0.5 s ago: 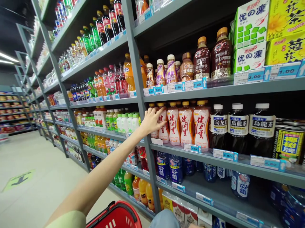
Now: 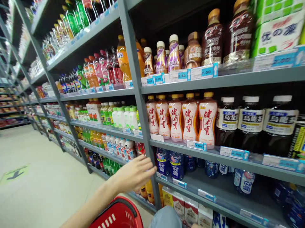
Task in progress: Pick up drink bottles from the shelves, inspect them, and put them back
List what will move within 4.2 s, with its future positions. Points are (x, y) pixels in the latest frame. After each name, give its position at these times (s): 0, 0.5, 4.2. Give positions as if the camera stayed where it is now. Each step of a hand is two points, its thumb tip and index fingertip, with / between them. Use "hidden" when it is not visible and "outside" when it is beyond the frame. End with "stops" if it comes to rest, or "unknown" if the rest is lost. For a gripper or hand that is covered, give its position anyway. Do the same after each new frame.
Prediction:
left hand: (151, 174)/(155, 173) outside unknown

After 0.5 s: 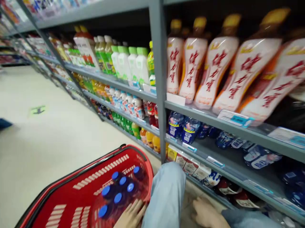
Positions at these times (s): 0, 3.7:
blue Mizone lime drink bottle: (112, 191) outside
right hand: (194, 217)/(189, 201) outside/(173, 216)

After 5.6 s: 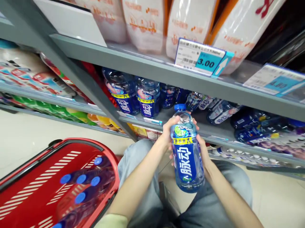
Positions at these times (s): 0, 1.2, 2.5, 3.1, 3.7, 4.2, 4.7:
blue Mizone lime drink bottle: (186, 151) (171, 152) (170, 156) (172, 172) (173, 161) (175, 160) (174, 159)
left hand: (179, 117)/(190, 115) (170, 119)/(177, 120) (170, 123)/(178, 125) (166, 131)/(171, 134) (169, 122)/(171, 126) (174, 124)/(174, 128) (173, 125)/(174, 128)
right hand: (194, 133)/(176, 138) (181, 137)/(169, 136) (180, 141)/(170, 139) (181, 145)/(156, 166) (176, 138)/(162, 150) (178, 136)/(167, 140) (179, 137)/(167, 142)

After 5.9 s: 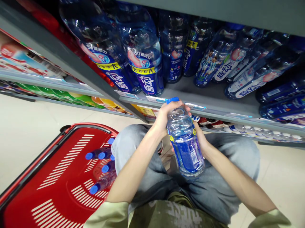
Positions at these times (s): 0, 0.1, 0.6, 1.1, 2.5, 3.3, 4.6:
left hand: (182, 102)/(183, 105) (183, 102)/(183, 106) (183, 102)/(183, 105) (183, 101)/(182, 106) (186, 102)/(184, 108) (186, 102)/(184, 108) (190, 105)/(188, 109)
right hand: (190, 115)/(174, 122) (191, 115)/(175, 121) (189, 116)/(174, 122) (187, 124)/(178, 117) (185, 128)/(177, 120) (185, 128)/(178, 120) (183, 141)/(177, 133)

